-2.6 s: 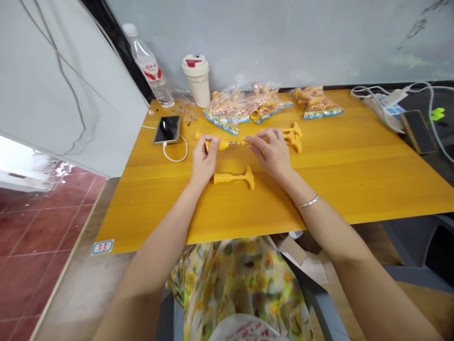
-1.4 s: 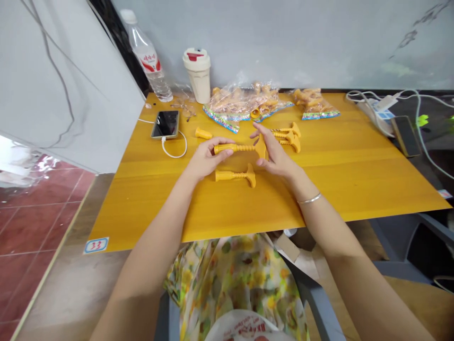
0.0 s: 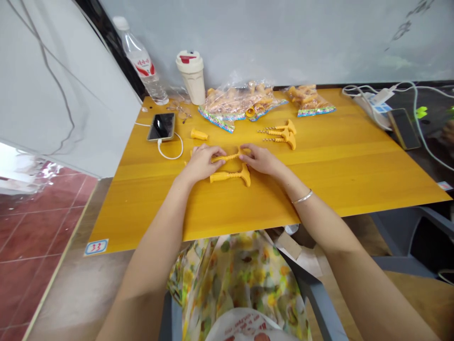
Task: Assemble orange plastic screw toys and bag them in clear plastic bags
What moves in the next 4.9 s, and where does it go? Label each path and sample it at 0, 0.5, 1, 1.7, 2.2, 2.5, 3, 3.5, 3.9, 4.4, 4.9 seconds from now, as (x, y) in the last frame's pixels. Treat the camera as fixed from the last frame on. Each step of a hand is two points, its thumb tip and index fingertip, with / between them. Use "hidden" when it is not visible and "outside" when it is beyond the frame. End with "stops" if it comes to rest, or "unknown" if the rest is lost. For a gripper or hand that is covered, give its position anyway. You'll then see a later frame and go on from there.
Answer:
orange T-handle corkscrew: (280, 134) (280, 134) (280, 134) (278, 133) (263, 126) (253, 133) (241, 142) (242, 146) (240, 141) (242, 148) (219, 127)
orange plastic sleeve: hidden (202, 155) (199, 153) (198, 137) (208, 142) (213, 143) (218, 147) (218, 147) (214, 143) (218, 147) (198, 137)
left hand: (225, 161)/(226, 158) (202, 145)/(206, 141) (203, 158)/(200, 151) (200, 142)/(199, 133) (212, 146)/(210, 139) (216, 148)/(215, 141) (222, 152)/(222, 143) (224, 152)/(223, 145) (219, 148)/(218, 139) (225, 152)/(225, 143) (204, 139)/(202, 134)
right hand: (240, 157)/(240, 150) (273, 129)/(273, 126) (281, 133)/(284, 130) (282, 136)/(282, 131) (268, 129)/(267, 120) (257, 134)/(255, 127) (241, 146)/(240, 135) (242, 140)/(254, 153) (243, 144)/(238, 133) (245, 137)/(255, 156) (235, 162)/(233, 162)

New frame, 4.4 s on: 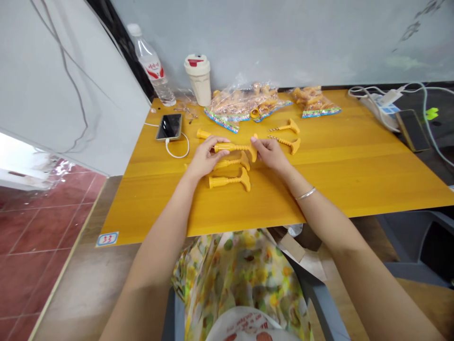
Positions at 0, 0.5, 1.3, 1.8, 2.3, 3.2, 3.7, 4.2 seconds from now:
orange T-handle corkscrew: (240, 161) (238, 162) (242, 170) stops
orange T-handle corkscrew: (246, 148) (224, 127) (234, 152) stops
orange plastic sleeve: (223, 147) (204, 137) (215, 154) stops
orange T-handle corkscrew: (289, 144) (289, 144) (284, 140) (260, 139) (256, 147) (254, 146) (254, 140) (250, 128)
orange plastic sleeve: (186, 166) (186, 166) (186, 166) (186, 166) (190, 165) (197, 163) (197, 137) hidden
left hand: (230, 151)/(229, 143) (210, 139)/(207, 134) (196, 141)/(195, 137) (197, 140)/(195, 141) (202, 143)/(200, 144) (199, 165)/(189, 158) (202, 141)/(202, 132) unknown
right hand: (250, 137)/(259, 156) (240, 162)/(237, 161) (281, 136)/(286, 133) (263, 141)/(261, 137) (258, 149)/(256, 145) (258, 149)/(256, 145) (257, 142)/(255, 138) (251, 132)/(249, 126)

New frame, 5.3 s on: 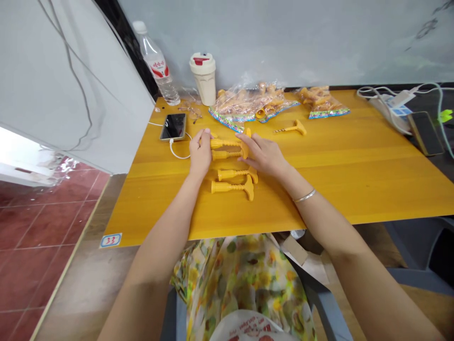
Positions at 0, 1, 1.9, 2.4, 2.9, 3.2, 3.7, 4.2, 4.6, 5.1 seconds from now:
orange T-handle corkscrew: (248, 172) (248, 172) (248, 172) (250, 179) stops
orange T-handle corkscrew: (238, 153) (238, 153) (239, 154) (243, 168) stops
orange plastic sleeve: (220, 154) (220, 154) (220, 155) (221, 168) stops
orange T-handle corkscrew: (240, 143) (237, 146) (225, 128) (237, 144) (235, 149) stops
orange plastic sleeve: (219, 143) (215, 144) (205, 137) (219, 146) (217, 156) (222, 158) stops
orange T-handle corkscrew: (294, 128) (294, 128) (294, 128) (294, 128) (294, 128) (292, 126) (281, 134) (261, 129) (259, 129) (253, 134)
orange plastic sleeve: (211, 136) (211, 136) (211, 136) (211, 136) (211, 136) (210, 136) (212, 141) (222, 136) (223, 139) (227, 140)
left hand: (208, 125)/(211, 142) (204, 125)/(211, 142) (192, 122)/(203, 135) (219, 137)/(215, 147) (228, 152)/(225, 153) (217, 137)/(216, 131) (209, 143)/(212, 136) (222, 140)/(219, 132) (227, 142)/(223, 134) (233, 144)/(229, 135)
right hand: (236, 159)/(236, 136) (246, 144)/(239, 132) (243, 143)/(238, 152) (242, 164)/(241, 164) (276, 133)/(275, 125) (289, 134)/(293, 123) (284, 135)/(283, 131) (264, 131)/(260, 126) (261, 132)/(259, 123) (246, 142)/(244, 129)

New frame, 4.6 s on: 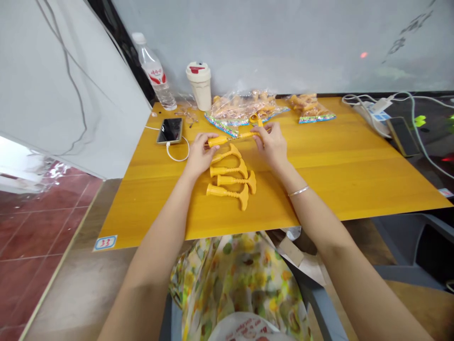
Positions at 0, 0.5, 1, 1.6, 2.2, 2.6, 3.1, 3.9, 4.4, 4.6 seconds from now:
orange T-handle corkscrew: (252, 133) (245, 137) (248, 140) (245, 139) (244, 144) (242, 141) (240, 143) (243, 147) (243, 140) (239, 138)
left hand: (221, 145)/(218, 138) (227, 147)/(223, 138) (229, 148)/(225, 139) (230, 151)/(230, 143) (228, 149)/(230, 140) (226, 148)/(225, 140) (227, 150)/(227, 140) (228, 152)/(229, 142) (232, 151)/(230, 144) (228, 148)/(226, 143)
right hand: (254, 135)/(252, 127) (240, 144)/(238, 132) (241, 143)/(241, 133) (243, 142)/(249, 134) (257, 125)/(245, 139) (247, 136)/(245, 146) (251, 131)/(245, 133) (246, 133)/(249, 156) (258, 129)/(241, 134) (248, 141)/(242, 136)

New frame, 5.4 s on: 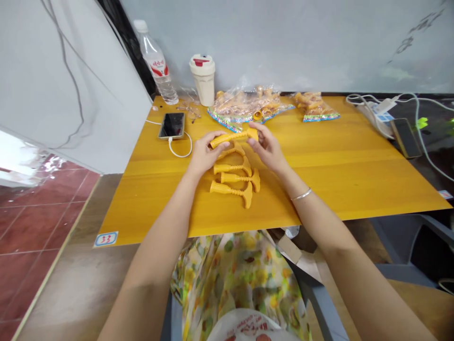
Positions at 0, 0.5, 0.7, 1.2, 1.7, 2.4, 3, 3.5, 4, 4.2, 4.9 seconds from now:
orange T-handle corkscrew: (246, 134) (249, 145) (250, 145) (248, 143) (248, 142) (248, 146) (243, 143) (244, 139) (244, 142) (241, 142) (242, 145)
left hand: (231, 142)/(227, 136) (236, 150)/(233, 142) (236, 150)/(233, 143) (235, 150)/(231, 142) (232, 146)/(228, 149) (236, 149)/(231, 144) (224, 131)/(214, 141) (213, 126)/(204, 140) (217, 127)/(206, 142) (223, 131)/(213, 142) (220, 129)/(212, 142)
right hand: (249, 140)/(247, 125) (251, 132)/(257, 152) (251, 129)/(251, 152) (253, 133)/(252, 153) (247, 146)/(244, 146) (248, 130)/(248, 154) (248, 137)/(246, 160) (244, 143)/(242, 145) (242, 146)/(239, 142) (239, 145)/(238, 156) (245, 137)/(235, 137)

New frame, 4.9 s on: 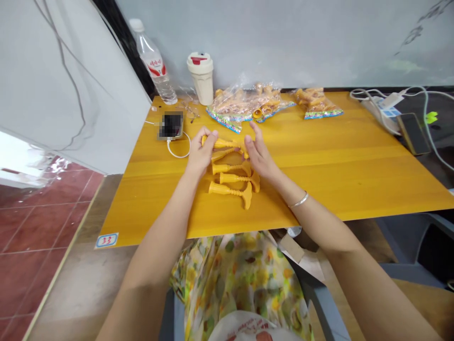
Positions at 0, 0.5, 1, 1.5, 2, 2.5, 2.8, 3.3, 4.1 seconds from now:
orange corkscrew with sleeve on: (231, 191) (231, 191) (231, 191) (227, 202) stops
orange T-handle corkscrew: (249, 179) (249, 179) (249, 179) (247, 191) (248, 191) (248, 191) (251, 197) (246, 186) (239, 170)
orange plastic sleeve: (228, 178) (228, 178) (228, 178) (225, 188) (226, 188) (226, 188) (226, 187) (225, 177) (227, 170)
orange T-handle corkscrew: (241, 167) (241, 167) (238, 167) (238, 177) (238, 176) (238, 176) (233, 177) hidden hidden
orange plastic sleeve: (221, 169) (221, 169) (220, 169) (216, 177) (218, 177) (218, 177) (218, 178) (215, 168) (220, 160)
orange T-handle corkscrew: (240, 145) (240, 147) (209, 118) (230, 135) (232, 140) stops
orange plastic sleeve: (214, 142) (216, 142) (192, 132) (212, 140) (216, 145) (216, 145) (216, 145) (219, 145) (217, 142)
left hand: (217, 129)/(210, 142) (219, 132)/(211, 144) (196, 124)/(193, 131) (215, 136)/(215, 136) (211, 137)/(209, 131) (208, 133)/(207, 130) (210, 132)/(209, 131) (216, 129)/(216, 134) (206, 125)/(213, 132)
right hand: (243, 137)/(234, 137) (248, 132)/(240, 160) (235, 159)/(230, 150) (232, 166)/(234, 163) (253, 145)/(253, 145) (226, 166)/(226, 144) (215, 192)/(217, 157) (222, 184)/(213, 164) (229, 174)/(225, 166)

